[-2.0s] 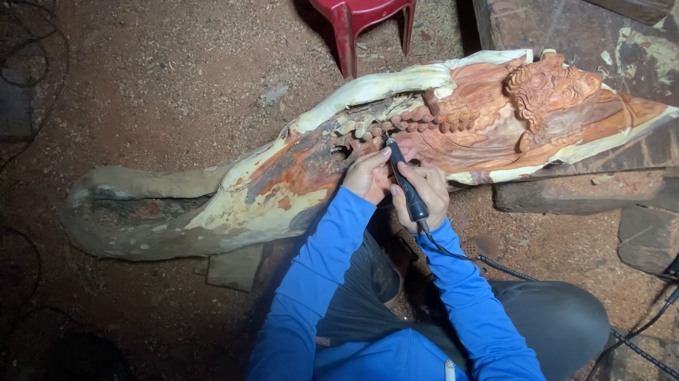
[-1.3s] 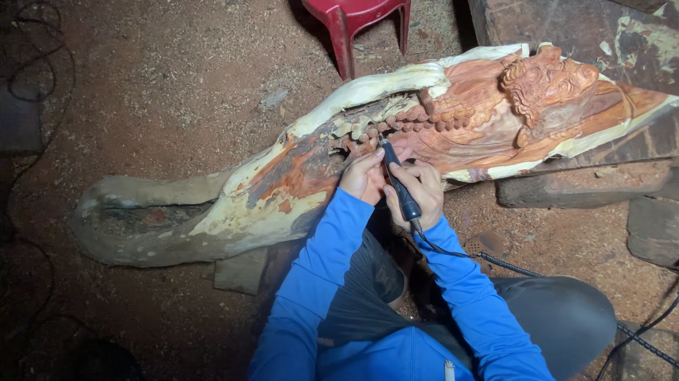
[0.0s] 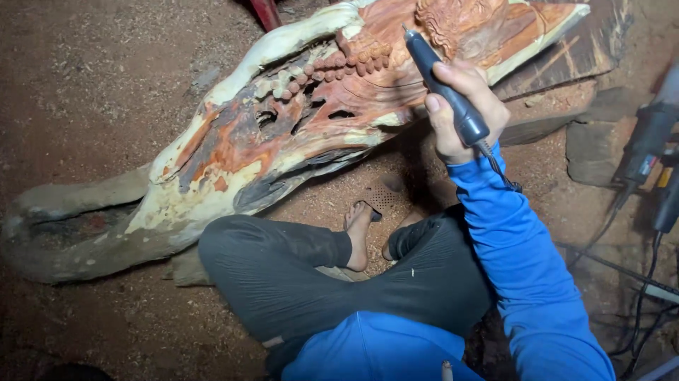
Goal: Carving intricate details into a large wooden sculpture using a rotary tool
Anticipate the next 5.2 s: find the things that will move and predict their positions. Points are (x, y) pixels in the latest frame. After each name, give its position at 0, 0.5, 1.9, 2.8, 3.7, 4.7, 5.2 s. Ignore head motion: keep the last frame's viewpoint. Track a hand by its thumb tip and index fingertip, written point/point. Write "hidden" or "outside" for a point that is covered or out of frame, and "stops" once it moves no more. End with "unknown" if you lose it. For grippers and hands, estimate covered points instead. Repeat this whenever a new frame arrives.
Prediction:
dark blue rotary carving tool: (446, 89) (440, 111) (312, 142) (325, 130) (336, 139) (325, 139) (322, 141)
right hand: (432, 98)/(440, 69) (423, 121)/(433, 94) (304, 140)/(298, 122) (321, 130)/(315, 114) (326, 157)/(331, 115) (328, 148)/(321, 128) (328, 152)/(318, 136)

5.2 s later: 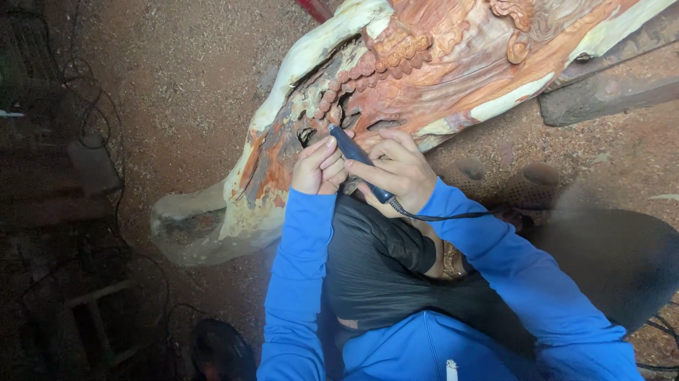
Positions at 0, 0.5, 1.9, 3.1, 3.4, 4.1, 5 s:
dark blue rotary carving tool: (359, 163) (357, 160) (359, 165) (361, 164) (388, 153) (365, 153) (375, 150)
left hand: (335, 140)/(350, 135) (333, 137)/(349, 129) (337, 138)/(353, 128) (341, 136)/(356, 126) (352, 129)/(363, 118) (346, 120)/(363, 108) (352, 113)/(359, 115)
right hand: (361, 182)/(348, 166) (357, 177)/(345, 164) (358, 183)/(346, 169) (360, 185)/(349, 169) (384, 178)/(377, 145) (360, 180)/(348, 158) (364, 175)/(357, 148)

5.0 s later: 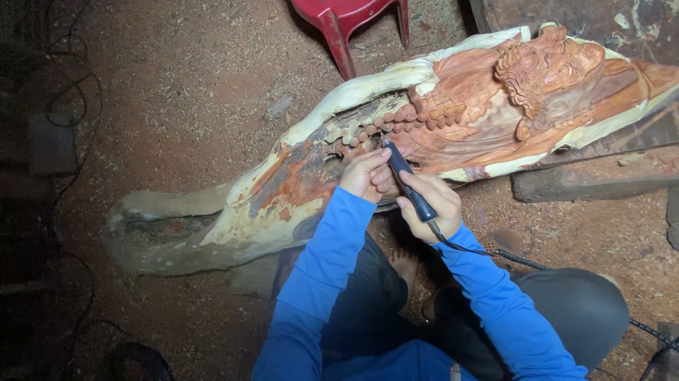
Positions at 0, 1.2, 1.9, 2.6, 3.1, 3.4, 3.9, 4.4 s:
dark blue rotary carving tool: (408, 180) (404, 174) (405, 177) (403, 176) (402, 176) (399, 175) (387, 178) (382, 182)
right hand: (399, 198)/(399, 174) (398, 191)/(397, 170) (398, 193)/(396, 172) (396, 194)/(394, 172) (393, 193)/(392, 171) (391, 192)/(390, 170) (378, 194)/(376, 172) (375, 198)/(373, 178)

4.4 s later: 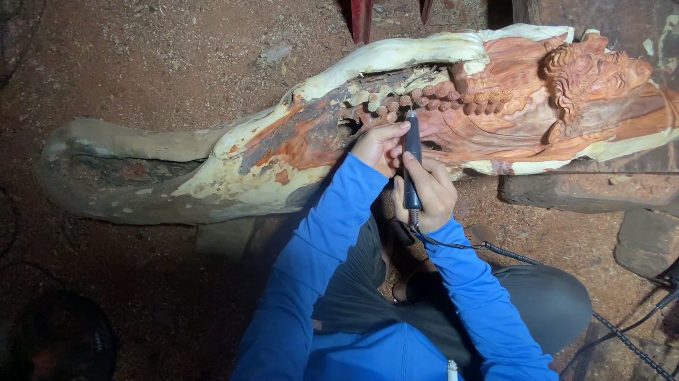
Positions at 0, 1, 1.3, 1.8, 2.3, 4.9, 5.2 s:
dark blue rotary carving tool: (412, 161) (431, 162) (431, 157) (443, 158) (453, 147) (556, 178) (508, 171)
left hand: (420, 117)/(418, 120) (425, 125)/(425, 125) (424, 121)/(421, 122) (434, 121)/(426, 122) (433, 116)/(435, 120) (540, 357)/(531, 342) (456, 192)/(463, 181)
right hand: (400, 177)/(404, 155) (420, 177)/(428, 152) (419, 173)/(428, 149) (432, 178)/(440, 152) (440, 161)/(443, 137) (549, 200)/(570, 175) (510, 189)/(519, 163)

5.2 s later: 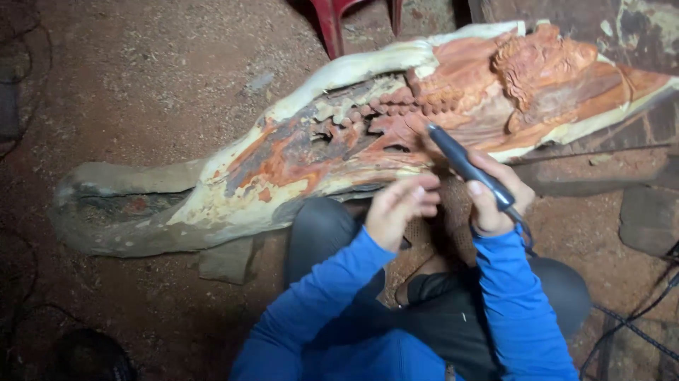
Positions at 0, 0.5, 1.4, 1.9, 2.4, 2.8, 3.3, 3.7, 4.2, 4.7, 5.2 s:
dark blue rotary carving tool: (469, 166) (414, 165) (406, 159) (407, 158) (408, 157) (406, 157) (408, 153) (413, 153) (427, 144) (426, 143) (409, 161)
left hand: (425, 192)/(433, 181) (392, 139)/(398, 137) (385, 132)/(391, 134) (384, 134)/(389, 135) (386, 130)/(391, 132) (385, 131)/(390, 133) (386, 127)/(390, 132) (388, 127)/(392, 131) (395, 120)/(398, 127) (393, 121)/(398, 127) (393, 131)/(396, 134)
right hand: (471, 183)/(479, 157) (408, 181)/(411, 155) (405, 177)/(409, 151) (408, 174)/(412, 149) (406, 173)/(410, 146) (404, 171)/(409, 144) (405, 171)/(410, 148) (411, 169)/(415, 147) (434, 155)/(432, 132) (426, 156)/(426, 131) (404, 177)/(413, 152)

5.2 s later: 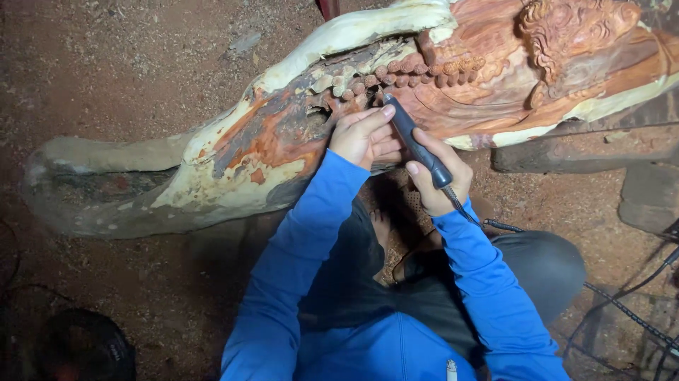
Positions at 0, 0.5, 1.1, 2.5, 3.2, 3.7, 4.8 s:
left hand: (400, 108)/(401, 109) (396, 107)/(397, 111) (396, 112)/(401, 112) (391, 114)/(397, 113) (388, 109)/(393, 110) (389, 111)/(394, 112) (383, 113)/(394, 111)
right hand: (412, 161)/(422, 132) (411, 181)/(418, 134) (425, 170)/(451, 123) (415, 176)/(409, 146) (412, 164)/(405, 139) (411, 165)/(407, 140) (416, 165)/(414, 142)

